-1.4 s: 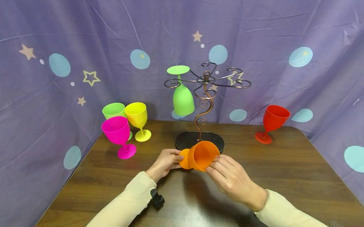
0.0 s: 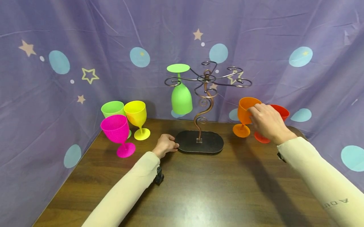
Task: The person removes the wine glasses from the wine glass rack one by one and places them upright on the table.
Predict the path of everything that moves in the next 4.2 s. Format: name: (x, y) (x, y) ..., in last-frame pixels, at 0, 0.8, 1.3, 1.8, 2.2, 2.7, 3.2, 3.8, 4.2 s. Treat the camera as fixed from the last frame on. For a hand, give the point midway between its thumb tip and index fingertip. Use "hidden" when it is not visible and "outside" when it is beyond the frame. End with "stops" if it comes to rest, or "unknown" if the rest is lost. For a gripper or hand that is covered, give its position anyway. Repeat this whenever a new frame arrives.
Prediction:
left hand: (173, 143) (173, 143) (173, 143) (173, 144) (172, 144) (173, 144) (169, 132) (161, 74) (169, 68)
right hand: (248, 115) (249, 116) (247, 115) (233, 122) (221, 133) (218, 139) (216, 143) stops

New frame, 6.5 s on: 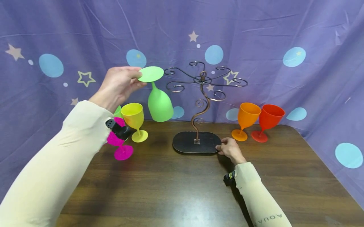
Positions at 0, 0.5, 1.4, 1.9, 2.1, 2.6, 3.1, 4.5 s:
green plastic wine glass: (159, 100) (155, 114) (180, 144) (188, 150) (190, 151) (210, 148) (249, 131) (262, 131)
left hand: (140, 72) (134, 87) (150, 127) (153, 142) (156, 147) (167, 151) (169, 145) (170, 144)
right hand: (215, 145) (217, 141) (197, 151) (200, 156) (203, 155) (221, 151) (254, 134) (265, 129)

